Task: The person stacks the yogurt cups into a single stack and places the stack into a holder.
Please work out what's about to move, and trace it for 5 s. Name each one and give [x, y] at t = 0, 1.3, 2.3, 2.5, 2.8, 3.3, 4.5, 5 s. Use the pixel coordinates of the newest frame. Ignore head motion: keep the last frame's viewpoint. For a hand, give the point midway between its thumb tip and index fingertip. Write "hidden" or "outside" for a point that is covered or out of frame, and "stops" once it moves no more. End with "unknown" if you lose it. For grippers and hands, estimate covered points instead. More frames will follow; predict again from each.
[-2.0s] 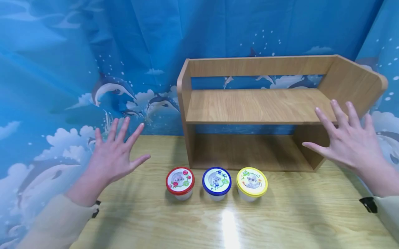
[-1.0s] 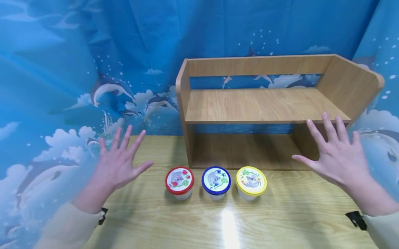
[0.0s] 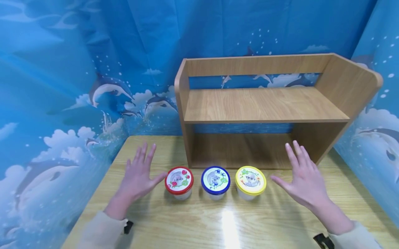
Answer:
yogurt cup with red lid: [180, 184] [180, 184] [180, 184] [180, 184] [179, 183] [179, 183] [180, 174] [194, 167]
left hand: [160, 160] [169, 175] [173, 181] [174, 182] [175, 183] [176, 182] [176, 170] [191, 165]
right hand: [278, 161] [259, 182] [254, 185] stops

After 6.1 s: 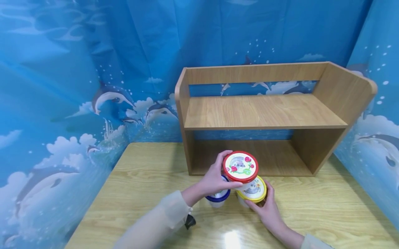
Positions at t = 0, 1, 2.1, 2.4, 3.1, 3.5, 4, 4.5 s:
yogurt cup with red lid: [240, 170] [253, 176] stops
yogurt cup with blue lid: [218, 197] [218, 197] [218, 197] [218, 197] [218, 197] [218, 197] [214, 189] [214, 189]
left hand: [237, 167] [250, 171] [233, 173] [223, 173] [209, 176] [207, 183] [212, 187] [213, 187]

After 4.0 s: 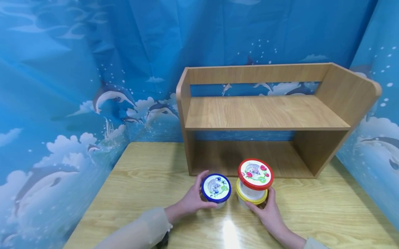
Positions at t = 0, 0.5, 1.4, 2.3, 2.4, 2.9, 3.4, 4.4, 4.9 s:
yogurt cup with blue lid: [216, 190] [216, 191] [212, 172] [226, 150] [228, 149] [242, 147] [256, 156] [258, 160] [260, 160]
left hand: [212, 188] [214, 188] [209, 167] [222, 142] [224, 140] [238, 140] [253, 148] stops

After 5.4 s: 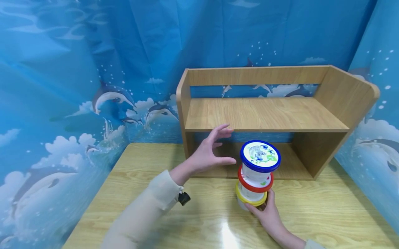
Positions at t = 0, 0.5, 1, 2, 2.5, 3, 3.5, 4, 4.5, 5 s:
yogurt cup with red lid: [254, 186] [254, 186] [254, 186] [254, 186] [254, 185] [257, 178] [262, 168] [270, 151] [271, 135] [278, 120]
yogurt cup with blue lid: [259, 162] [259, 162] [259, 162] [259, 162] [258, 159] [264, 151] [271, 139] [283, 117] [284, 96] [295, 76]
yogurt cup with yellow lid: [250, 201] [250, 202] [250, 202] [250, 202] [250, 199] [253, 194] [258, 185] [263, 170] [265, 157] [269, 143]
left hand: [232, 142] [205, 115] [185, 95] stops
right hand: [254, 194] [254, 194] [254, 194] [254, 194] [254, 193] [257, 186] [263, 178] [269, 162] [272, 148] [277, 134]

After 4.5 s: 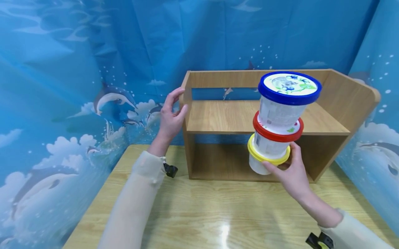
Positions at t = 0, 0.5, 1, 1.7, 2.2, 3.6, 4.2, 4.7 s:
yogurt cup with red lid: [276, 137] [282, 122] [286, 106] [285, 90] [281, 85] [270, 85] [267, 82] [267, 82]
yogurt cup with blue lid: [286, 99] [297, 79] [300, 62] [298, 46] [292, 45] [278, 50] [275, 49] [274, 48]
yogurt cup with yellow lid: [267, 159] [271, 146] [274, 134] [275, 120] [272, 115] [264, 112] [261, 108] [261, 108]
right hand: [274, 151] [279, 137] [282, 123] [283, 107] [281, 102] [271, 100] [268, 97] [271, 96]

